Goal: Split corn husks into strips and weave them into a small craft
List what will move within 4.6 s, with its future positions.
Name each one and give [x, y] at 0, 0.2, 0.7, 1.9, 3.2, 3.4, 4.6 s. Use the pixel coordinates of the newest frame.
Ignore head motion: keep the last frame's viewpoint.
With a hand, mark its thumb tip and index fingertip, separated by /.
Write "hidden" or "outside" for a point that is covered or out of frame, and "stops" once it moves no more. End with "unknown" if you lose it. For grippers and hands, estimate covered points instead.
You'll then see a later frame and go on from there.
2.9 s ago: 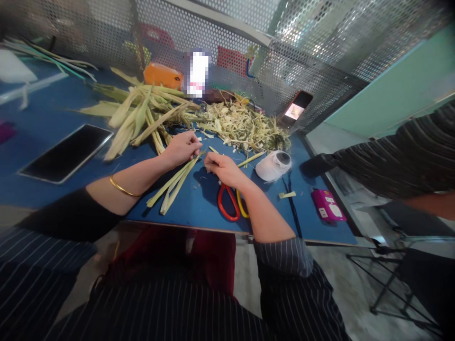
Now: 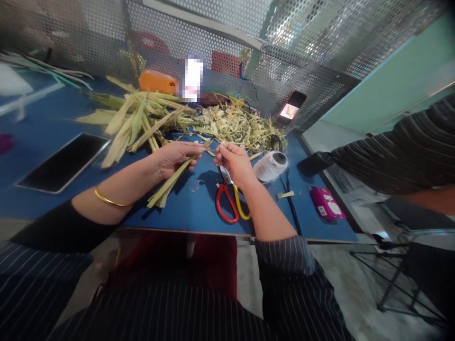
scissors with red and yellow handles: [230, 193] [230, 193] [230, 193] [240, 183] [218, 195] [218, 197] [213, 195]
left hand: [206, 153]/[208, 151] [207, 154]/[209, 152] [202, 147]/[205, 146] [204, 148]/[203, 142] [205, 152]/[210, 148] [205, 151]/[209, 147] [207, 154]/[211, 151]
right hand: [219, 145]/[218, 151] [217, 149]/[216, 154] [248, 136]/[252, 125] [238, 191]/[243, 177] [239, 182]/[207, 183] [238, 183]/[207, 184] [223, 180]/[203, 180]

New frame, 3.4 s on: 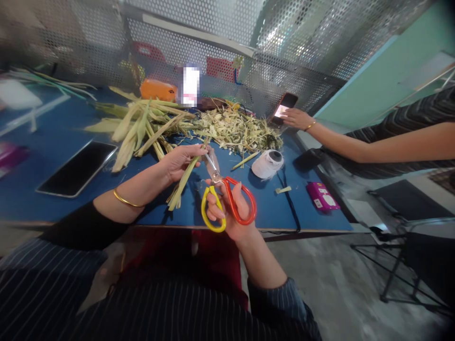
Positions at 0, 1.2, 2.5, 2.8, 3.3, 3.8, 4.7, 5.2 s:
bundle of corn husk strips: [188, 174] [188, 175] [184, 171] [186, 174] [191, 167] [215, 164] [221, 132] [192, 143]
scissors with red and yellow handles: [222, 191] [218, 190] [216, 182] stops
left hand: [207, 153]/[210, 149] [209, 155]/[212, 152] [202, 146]/[207, 144] [200, 144]/[207, 147] [195, 138]/[197, 135] [202, 152]/[208, 143] [214, 156]/[216, 164] [195, 143]/[201, 143]
right hand: [239, 180]/[211, 182] [225, 178]/[207, 179] [204, 152]/[205, 156] [229, 144]/[228, 141] [188, 163]/[192, 167] [208, 150]/[211, 159] [215, 147]/[218, 148] [199, 167]/[195, 171]

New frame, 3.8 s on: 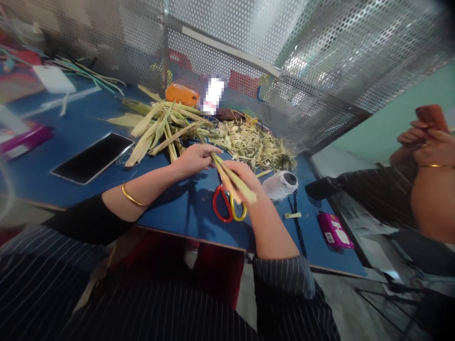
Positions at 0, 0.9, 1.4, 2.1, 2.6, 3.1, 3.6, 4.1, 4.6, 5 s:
bundle of corn husk strips: [227, 176] [239, 144] [208, 150] [217, 158] [211, 151] [224, 165] [210, 155] [223, 161] [218, 167] [214, 163]
left hand: [216, 161]/[224, 153] [228, 167]/[227, 176] [211, 151]/[217, 152] [225, 161]/[226, 167] [218, 151]/[222, 155] [233, 173]/[233, 180] [214, 151]/[220, 154] [227, 171]/[229, 178] [228, 170]/[230, 181] [221, 161]/[227, 167]
right hand: [224, 160]/[225, 170] [230, 158]/[233, 160] [211, 176]/[206, 179] [233, 158]/[234, 163] [223, 157]/[223, 177] [227, 158]/[232, 169] [225, 158]/[225, 160] [230, 156]/[229, 157] [224, 159]/[221, 163] [230, 156]/[229, 154]

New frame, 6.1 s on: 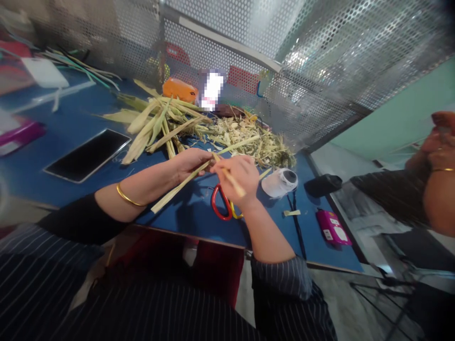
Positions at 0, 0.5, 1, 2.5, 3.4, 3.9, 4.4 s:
bundle of corn husk strips: [214, 158] [205, 149] [218, 155] [226, 165] [230, 157] [222, 153] [223, 153]
left hand: [219, 161]/[221, 164] [210, 148]/[219, 143] [218, 153]/[226, 154] [227, 165]/[226, 175] [231, 166]/[233, 164] [223, 152]/[220, 149] [224, 155]/[219, 150]
right hand: [218, 168]/[216, 169] [210, 175]/[203, 173] [224, 162]/[219, 162] [233, 154]/[232, 161] [235, 149]/[237, 159] [228, 166]/[218, 164] [247, 149]/[241, 168]

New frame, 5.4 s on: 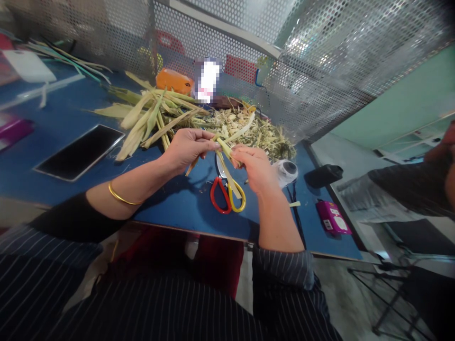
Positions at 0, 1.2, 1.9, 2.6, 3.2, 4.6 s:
bundle of corn husk strips: [221, 146] [228, 187] [228, 181] [220, 153] [216, 131] [212, 141]
left hand: [220, 148]/[219, 142] [227, 192]/[228, 193] [232, 184]/[227, 188] [226, 150]/[221, 156] [220, 135]/[220, 134] [220, 141]/[215, 147]
right hand: [233, 156]/[237, 168] [237, 139]/[240, 152] [255, 136]/[247, 129] [240, 140]/[236, 143] [232, 145]/[238, 139] [223, 151]/[220, 157]

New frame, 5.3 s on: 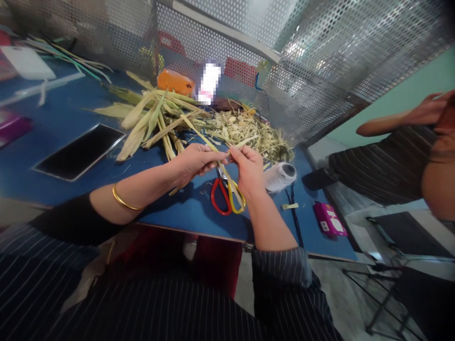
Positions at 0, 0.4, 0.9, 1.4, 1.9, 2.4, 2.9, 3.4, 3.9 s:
bundle of corn husk strips: [220, 158] [221, 160] [225, 168] [220, 140] [217, 143] [214, 139] [212, 150] [218, 160] [218, 148]
left hand: [229, 155]/[227, 164] [230, 161]/[225, 167] [233, 178]/[217, 184] [225, 143]/[228, 142] [221, 146]/[227, 141] [214, 142]/[220, 138] [217, 144]/[217, 150] [228, 159]/[216, 166] [222, 146]/[220, 153]
right hand: [230, 146]/[230, 157] [239, 142]/[242, 161] [222, 154]/[226, 159] [238, 146]/[235, 159] [212, 159]/[211, 173] [224, 152]/[220, 159] [215, 160]/[218, 170] [228, 147]/[228, 156] [225, 146]/[219, 157]

